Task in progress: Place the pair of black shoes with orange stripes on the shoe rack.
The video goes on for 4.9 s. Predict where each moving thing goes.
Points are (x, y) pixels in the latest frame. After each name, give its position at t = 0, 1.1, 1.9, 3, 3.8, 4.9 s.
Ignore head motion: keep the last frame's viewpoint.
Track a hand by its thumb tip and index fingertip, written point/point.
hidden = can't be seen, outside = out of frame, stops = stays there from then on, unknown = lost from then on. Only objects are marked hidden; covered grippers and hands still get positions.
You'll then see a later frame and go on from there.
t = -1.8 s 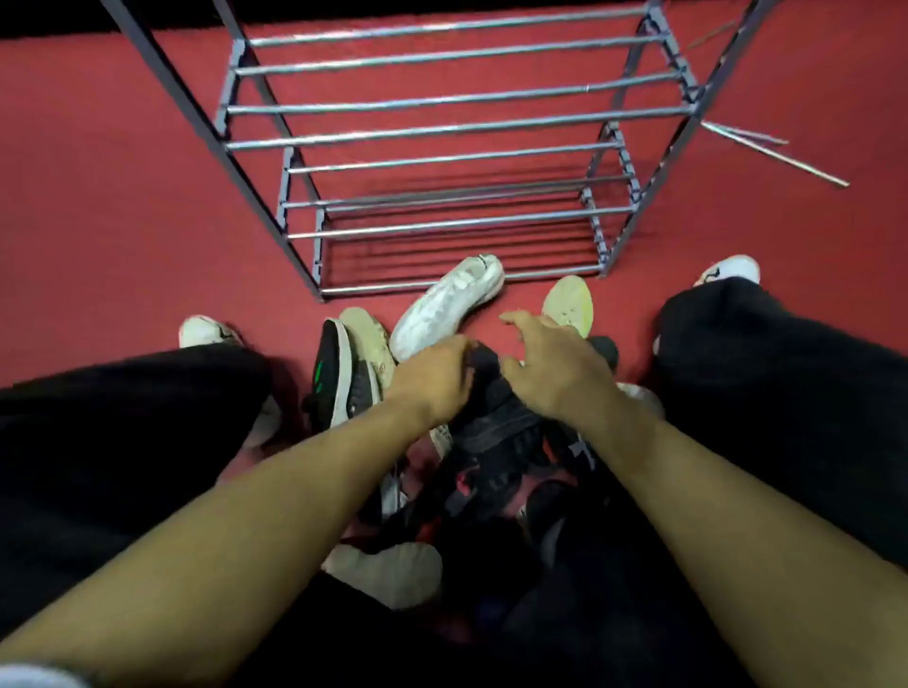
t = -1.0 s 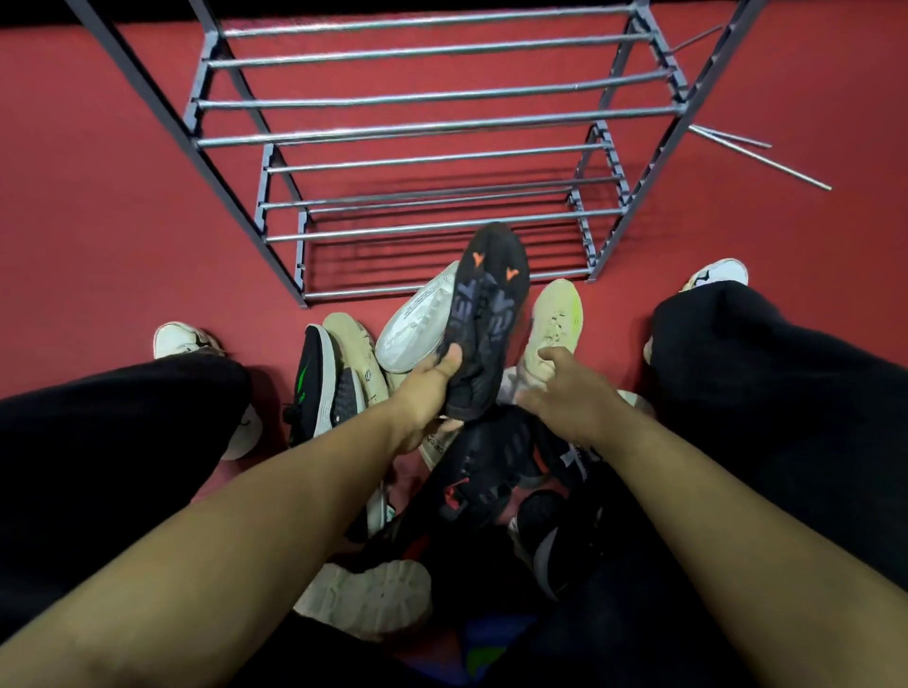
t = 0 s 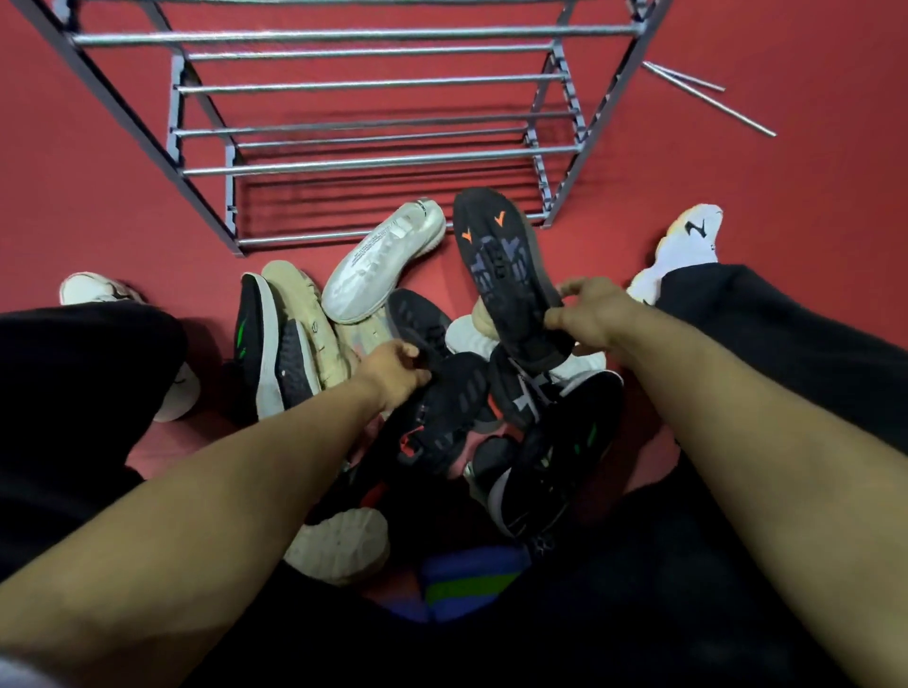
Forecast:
black shoe with orange Y marks: (511, 277) (539, 303) (544, 311) stops
black shoe with orange stripe: (440, 414) (348, 360) (305, 356) (298, 351) (275, 213) (276, 180)
black shoe with orange stripe: (433, 333) (433, 333) (396, 331) (344, 329) (357, 201) (324, 171)
left hand: (427, 375)/(415, 361) (326, 362)/(312, 371) (276, 357)/(266, 372) (285, 358)/(292, 368) (266, 239)/(262, 229) (265, 216)/(256, 226)
right hand: (546, 320)/(544, 306) (515, 346)/(515, 325) (432, 336)/(441, 348) (391, 361)/(397, 371) (392, 258)/(396, 265) (359, 216)/(378, 234)

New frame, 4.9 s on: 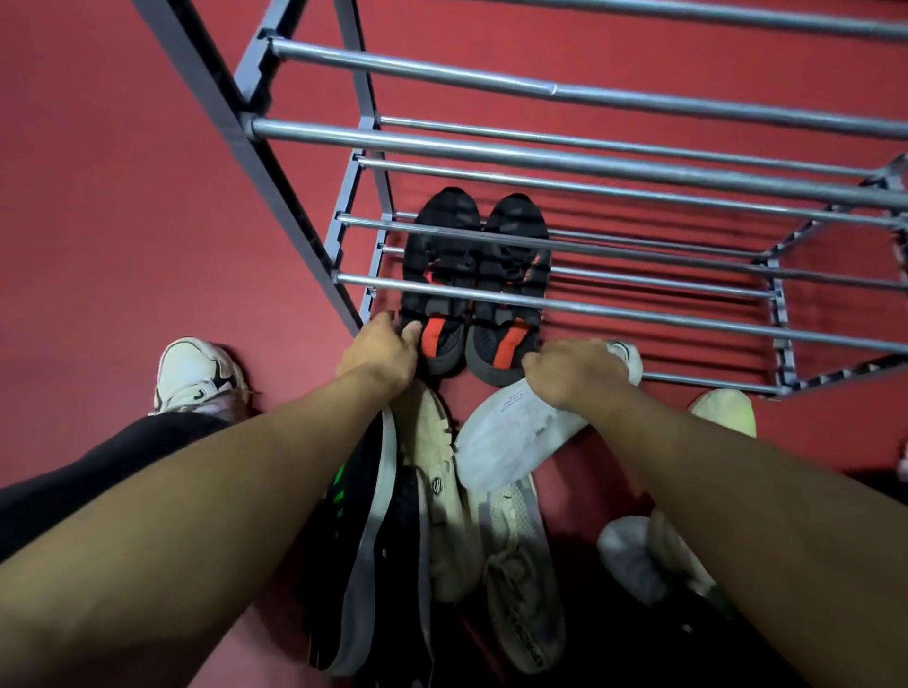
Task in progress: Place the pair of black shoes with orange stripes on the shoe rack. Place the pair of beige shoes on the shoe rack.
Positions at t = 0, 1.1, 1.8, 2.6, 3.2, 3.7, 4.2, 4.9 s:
beige shoe with lime accent: (437, 482) (437, 482) (437, 482) (434, 482) (660, 553) (640, 546) (541, 510) (527, 525)
beige shoe with lime accent: (721, 418) (721, 418) (721, 418) (721, 418) (721, 418) (721, 418) (706, 463) (622, 495)
white sneaker with black heel lettering: (532, 423) (648, 597) (616, 607) stops
white knit sneaker with green heel mark: (406, 567) (406, 567) (406, 567) (406, 567) (484, 590) (442, 621) stops
black shoe with green stripes: (352, 539) (352, 539) (352, 539) (353, 508) (367, 532) stops
left hand: (414, 322)/(396, 324) (449, 621)/(450, 624) (416, 577)/(425, 566) (365, 602)/(356, 538) (493, 587)/(494, 580) (595, 568)/(591, 572) (519, 586)/(508, 563) (506, 602)/(492, 563)
right hand: (535, 353)/(546, 370) (684, 649)/(721, 620) (556, 620)/(566, 626) (471, 541)/(486, 527) (745, 603)/(741, 611) (704, 586)/(678, 580) (719, 569)/(705, 563) (695, 597)/(701, 604)

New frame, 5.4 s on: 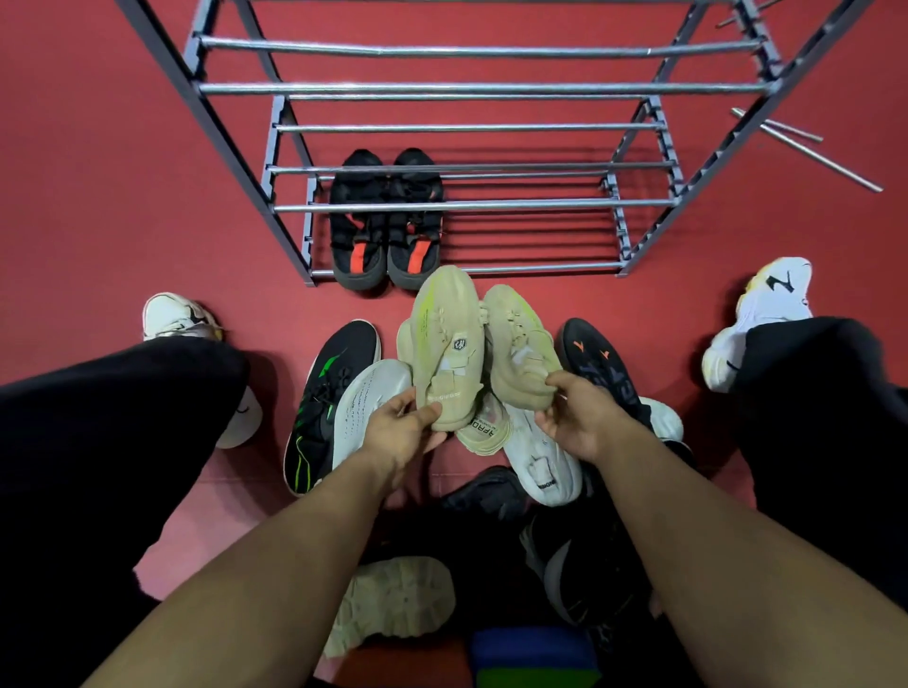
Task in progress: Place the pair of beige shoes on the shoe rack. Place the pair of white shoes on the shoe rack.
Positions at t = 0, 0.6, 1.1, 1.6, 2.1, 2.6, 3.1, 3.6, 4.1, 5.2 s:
beige shoe with lime accent: (447, 346) (497, 230) (500, 202) stops
beige shoe with lime accent: (521, 346) (567, 231) (550, 205) stops
white sneaker with black heel lettering: (539, 451) (539, 451) (539, 451) (539, 451) (520, 413) (534, 397) (571, 325) (496, 374) (492, 315) (445, 367)
white sneaker with black heel lettering: hidden (555, 388) (555, 388) (555, 388) (555, 388) (555, 388) (555, 388) (555, 388) (555, 388) (534, 393)
white knit sneaker with green heel mark: (369, 407) (369, 407) (369, 407) (369, 407) (369, 407) (373, 437) (375, 420) (403, 405) (388, 340) (392, 413)
left hand: (438, 408)/(429, 392) (488, 286)/(476, 279) (491, 255)/(487, 253) (484, 290)/(471, 276) (463, 392)/(475, 373) (374, 440)/(342, 410) (343, 424)/(340, 416) (411, 442)/(410, 427) (373, 388)/(388, 359) (459, 403)/(463, 410)
right hand: (539, 385)/(537, 386) (577, 276)/(575, 269) (564, 242)/(567, 240) (548, 275)/(554, 279) (535, 441)/(562, 423) (557, 396)/(573, 401) (583, 371)/(575, 370) (507, 399)/(508, 401) (520, 336)/(516, 346) (543, 379)/(535, 363)

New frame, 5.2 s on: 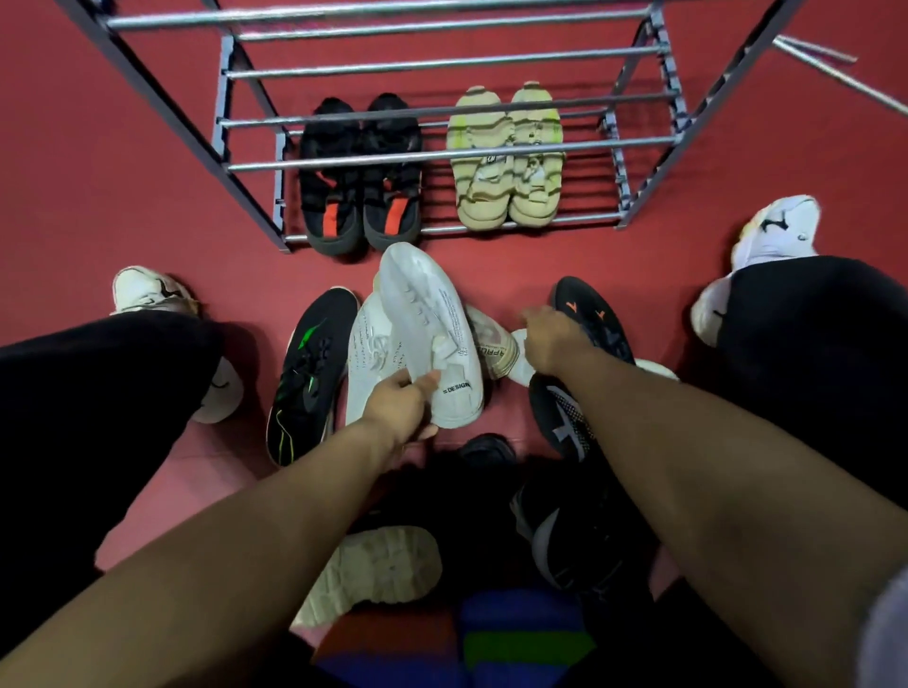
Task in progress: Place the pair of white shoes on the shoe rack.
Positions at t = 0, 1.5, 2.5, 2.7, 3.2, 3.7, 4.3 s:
white sneaker with black heel lettering: (430, 333) (381, 311) (432, 328) (420, 325) (273, 247) (278, 114) (281, 87)
white sneaker with black heel lettering: (525, 357) (458, 361) (502, 319) (491, 306) (422, 202) (369, 95) (358, 78)
left hand: (439, 372)/(444, 379) (384, 353)/(398, 362) (453, 373)/(431, 373) (421, 351)/(417, 360) (248, 293)/(249, 307) (255, 149)/(276, 165) (250, 112)/(266, 130)
right hand: (531, 343)/(524, 326) (425, 350)/(435, 349) (533, 370)/(537, 343) (523, 354)/(520, 331) (468, 304)/(472, 264) (398, 163)/(410, 139) (385, 132)/(398, 126)

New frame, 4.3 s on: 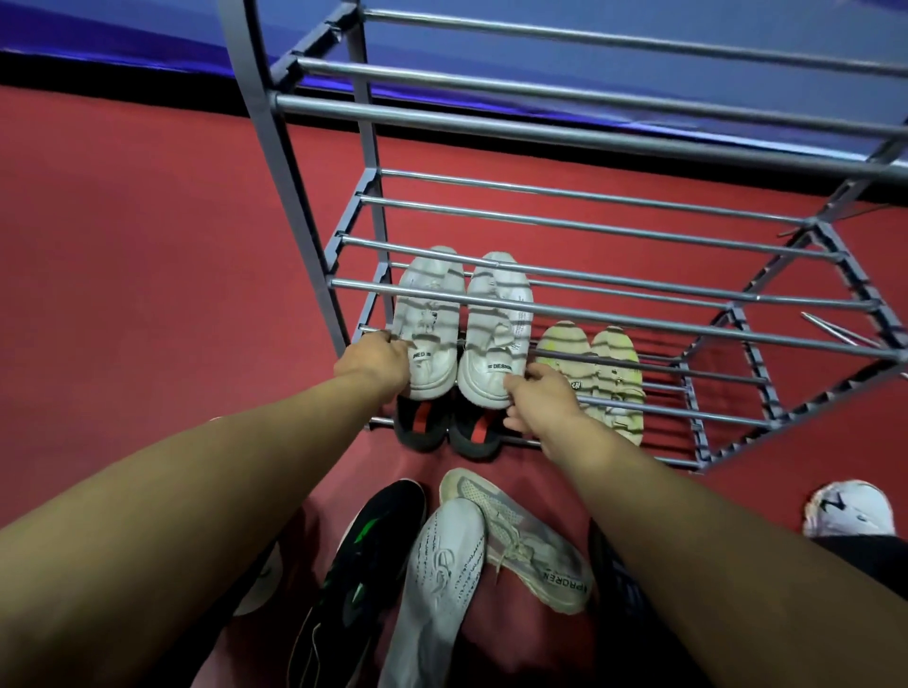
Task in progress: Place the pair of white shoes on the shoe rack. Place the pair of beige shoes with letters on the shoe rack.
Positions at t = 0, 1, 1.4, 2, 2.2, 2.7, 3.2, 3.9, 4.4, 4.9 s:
black shoe with orange Y marks: (641, 570) (641, 570) (642, 614) (639, 630) (627, 624) (635, 612) stops
beige shoe with letters: (518, 540) (518, 540) (518, 540) (518, 540) (518, 540) (518, 540) (518, 540) (518, 540) (502, 528) (516, 526)
beige shoe with letters: outside outside outside outside outside outside outside (439, 610) stops
left hand: (399, 338)/(402, 347) (523, 641)/(543, 632) (503, 670)/(525, 669) (394, 653)/(392, 624) (362, 656)/(362, 631) outside outside (407, 641)/(380, 605) (416, 644)/(403, 638) (412, 615)/(412, 622)
right hand: (509, 374)/(516, 366) outside outside/(663, 649) outside (629, 687)/(647, 680) (513, 675)/(503, 651) (523, 663)/(519, 645) (472, 681)/(473, 635) (546, 546)/(556, 527) (580, 547)/(573, 528)

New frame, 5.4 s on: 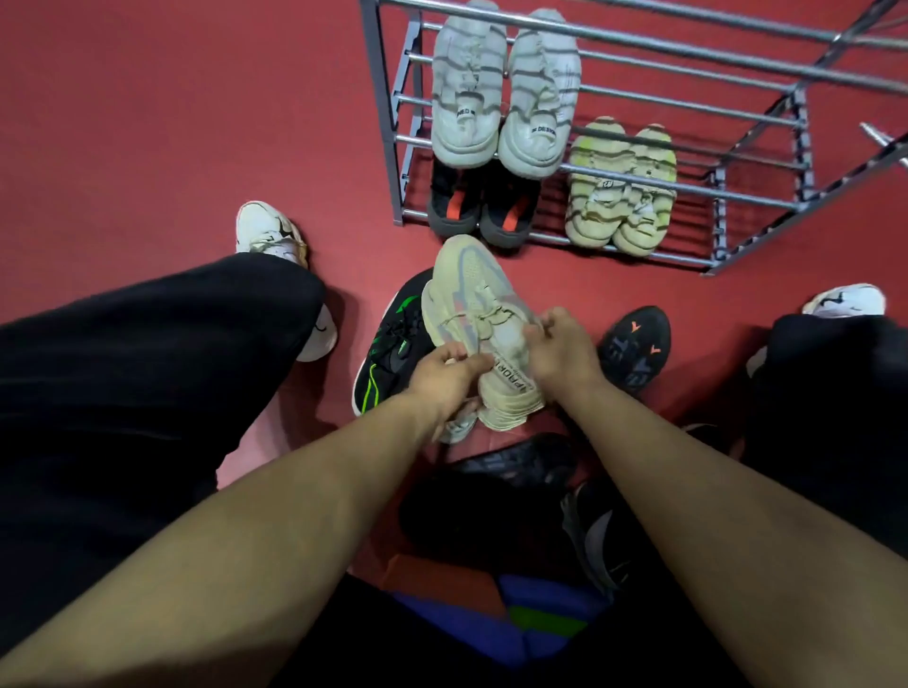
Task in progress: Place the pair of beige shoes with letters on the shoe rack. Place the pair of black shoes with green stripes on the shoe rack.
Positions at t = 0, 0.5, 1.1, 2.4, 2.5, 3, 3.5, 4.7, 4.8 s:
beige shoe with letters: (487, 319) (407, 343) (519, 320) (655, 103) (660, 101) (674, 100) (667, 98) (654, 121) (654, 121)
beige shoe with letters: (499, 404) (472, 352) (634, 296) (727, 117) (731, 116) (741, 116) (738, 111) (727, 138) (727, 138)
left hand: (498, 358)/(480, 361) (403, 369)/(400, 371) (500, 337)/(503, 344) (634, 125)/(611, 135) (634, 120)/(612, 131) (617, 210)/(611, 192) (658, 134)/(618, 145) (602, 403)/(581, 396) (598, 408)/(580, 406)
right hand: (527, 320)/(528, 331) (501, 390)/(505, 397) (637, 342)/(634, 343) (741, 176)/(721, 175) (744, 173)/(726, 173) (686, 236)/(701, 221) (731, 158)/(740, 168) (629, 429)/(646, 411) (634, 437)/(665, 423)

